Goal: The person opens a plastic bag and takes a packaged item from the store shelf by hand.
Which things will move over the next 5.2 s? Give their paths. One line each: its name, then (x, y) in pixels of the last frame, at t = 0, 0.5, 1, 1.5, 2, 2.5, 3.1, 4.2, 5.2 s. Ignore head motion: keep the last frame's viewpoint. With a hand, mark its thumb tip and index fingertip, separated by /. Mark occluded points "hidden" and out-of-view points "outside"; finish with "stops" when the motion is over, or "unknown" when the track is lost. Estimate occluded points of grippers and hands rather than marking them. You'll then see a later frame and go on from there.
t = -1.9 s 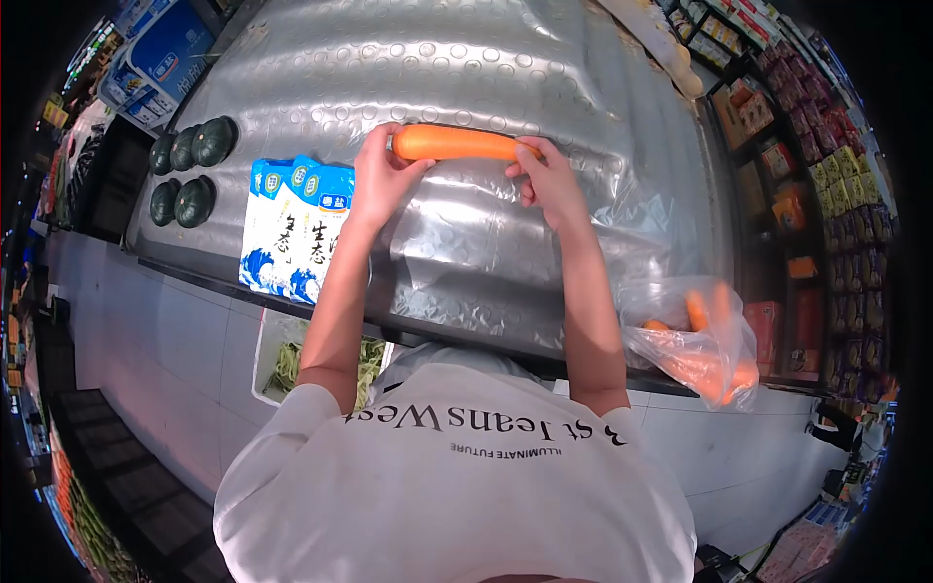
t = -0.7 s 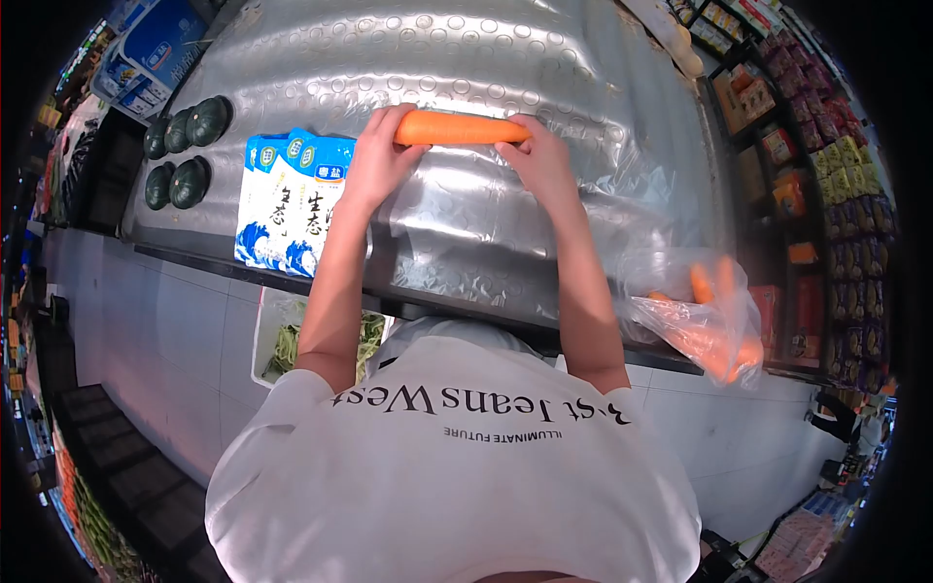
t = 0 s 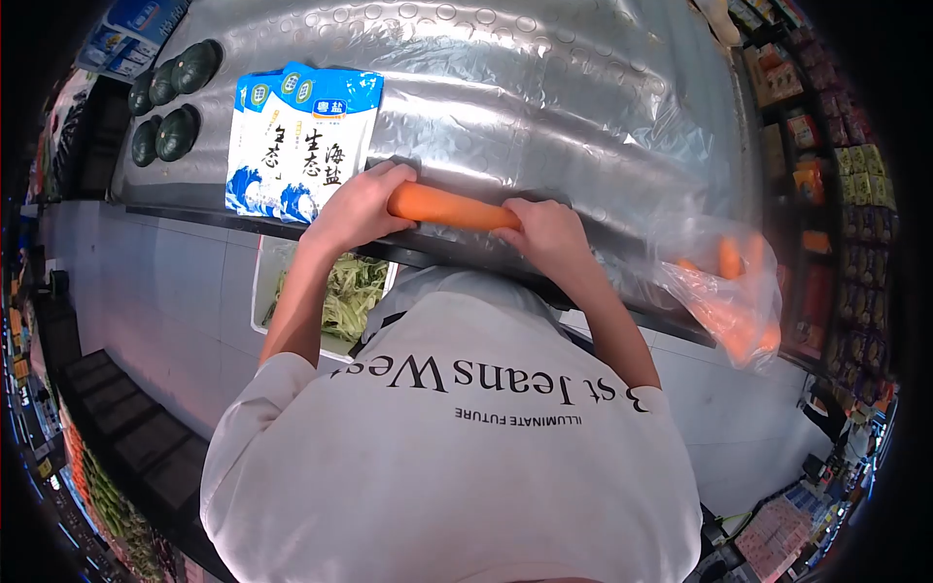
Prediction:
slender orange carrot: (450, 208) (447, 213) (449, 216) (481, 221) stops
long tapered orange carrot: (729, 259) (729, 259) (729, 259) (729, 259) (729, 259) (731, 249) (734, 270) (619, 159) (506, 124)
clear plastic bag of carrots: (722, 290) (722, 290) (722, 290) (722, 290) (746, 299) (738, 292) (736, 291) (707, 276) (707, 276)
left hand: (406, 221)/(412, 181) (394, 223)/(404, 179) (392, 225)/(402, 183) (514, 205)/(529, 172) (724, 282)/(749, 257) (726, 253)/(733, 238) (728, 283)/(740, 271) (548, 126)/(566, 95) (398, 123)/(442, 117)
right hand: (499, 235)/(514, 222) (496, 243)/(510, 220) (488, 244)/(508, 216) (658, 228)/(670, 214) (745, 288)/(758, 274) (734, 266)/(755, 242) (725, 268)/(737, 252) (665, 269)/(703, 241) (612, 98)/(573, 44)

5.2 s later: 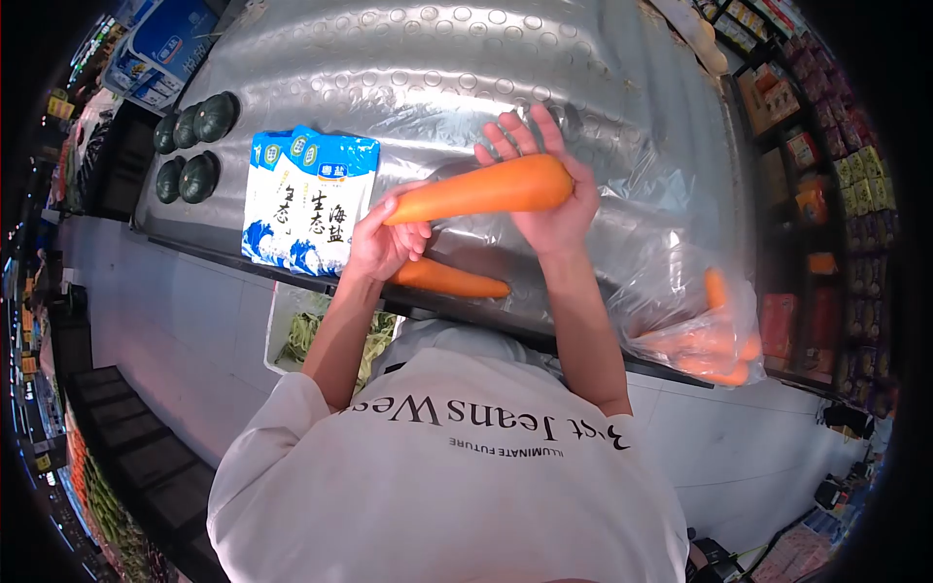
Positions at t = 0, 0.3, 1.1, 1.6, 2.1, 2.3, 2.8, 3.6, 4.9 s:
long tapered orange carrot: (481, 189) (488, 195) (412, 188) (413, 189) (466, 190) (504, 183) (465, 177) (402, 240) (426, 251)
left hand: (386, 192)/(427, 184) (392, 194)/(428, 181) (339, 187)/(353, 153) (351, 217)/(350, 172) (392, 183)/(415, 173) (426, 215)/(453, 219) (429, 226)/(473, 237) (383, 242)/(369, 196) (408, 274)/(401, 220)
right hand: (571, 159)/(534, 109) (584, 157)/(543, 119) (496, 220)/(479, 165) (512, 187)/(500, 147) (448, 209)/(497, 134) (502, 185)/(516, 134) (454, 190)/(497, 123) (431, 265)/(400, 217) (467, 272)/(446, 239)

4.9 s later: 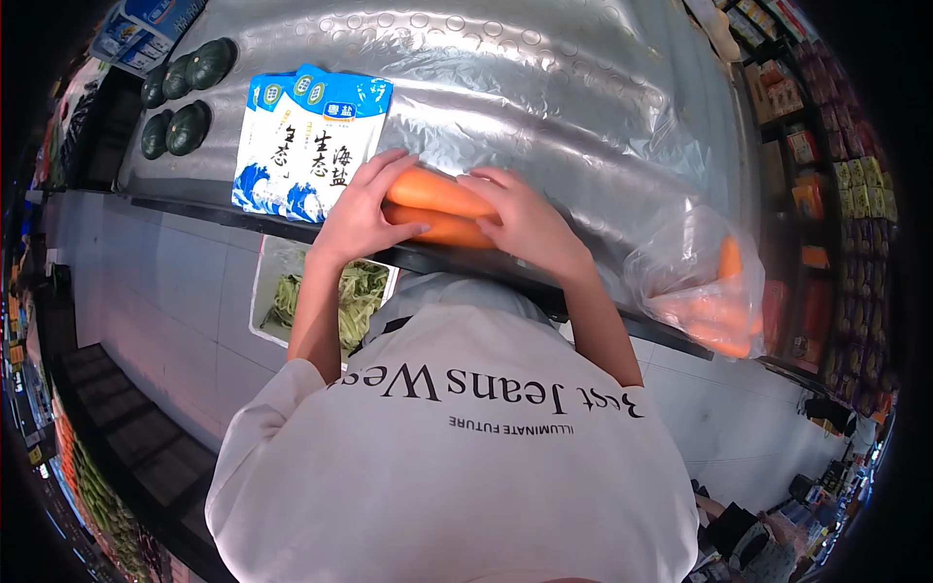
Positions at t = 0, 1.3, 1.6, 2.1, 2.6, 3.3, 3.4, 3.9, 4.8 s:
long tapered orange carrot: (443, 194) (454, 195) (452, 195) (451, 193) (447, 190) (456, 192) (456, 192) (453, 193) (502, 213)
clear plastic bag of carrots: (698, 287) (698, 287) (698, 287) (698, 287) (698, 287) (698, 287) (698, 287) (698, 287) (730, 303)
left hand: (422, 219)/(418, 159) (407, 219)/(386, 164) (405, 228)/(392, 161) (401, 228)/(387, 160) (398, 225)/(383, 161) (397, 212)/(377, 159) (400, 203)/(380, 155) (404, 208)/(386, 160) (705, 305)/(723, 265)
right hand: (487, 219)/(466, 181) (517, 255)/(523, 213) (514, 253)/(521, 213) (499, 255)/(501, 206) (499, 252)/(499, 203) (516, 244)/(519, 205) (514, 238)/(518, 202) (494, 236)/(498, 199) (720, 271)/(745, 259)

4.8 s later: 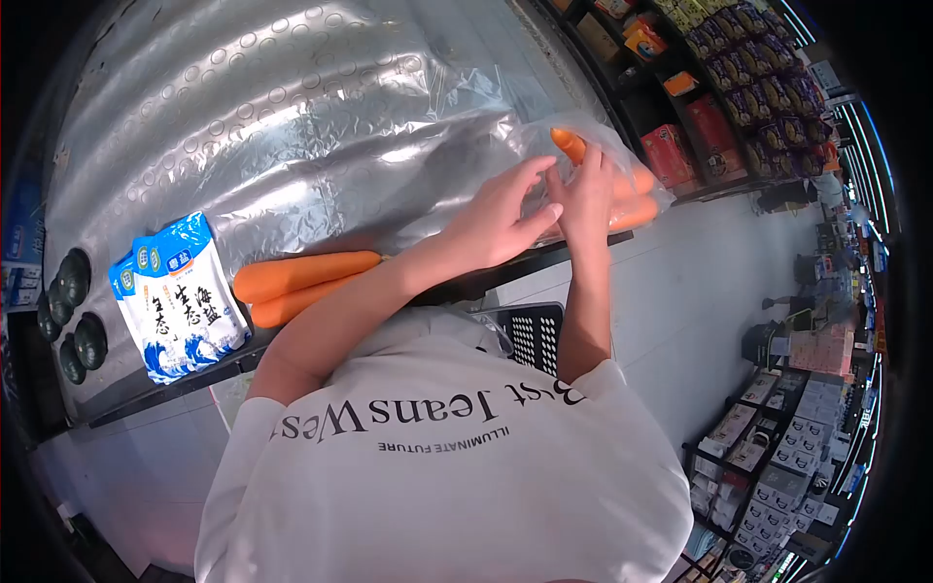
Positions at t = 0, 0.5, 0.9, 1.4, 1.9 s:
thick orange carrot: (571, 146) (563, 149) (497, 184) (312, 199) (332, 201)
clear plastic bag of carrots: (601, 182) (590, 188) (573, 193) stops
left hand: (556, 208)/(551, 160) (539, 138)/(543, 152) (506, 169)/(528, 179) (313, 243)/(324, 198) (318, 234)/(339, 190)
right hand: (563, 165)/(579, 137) (569, 166)/(573, 142) (483, 232)/(471, 202) (348, 235)/(359, 176) (367, 104)/(320, 111)

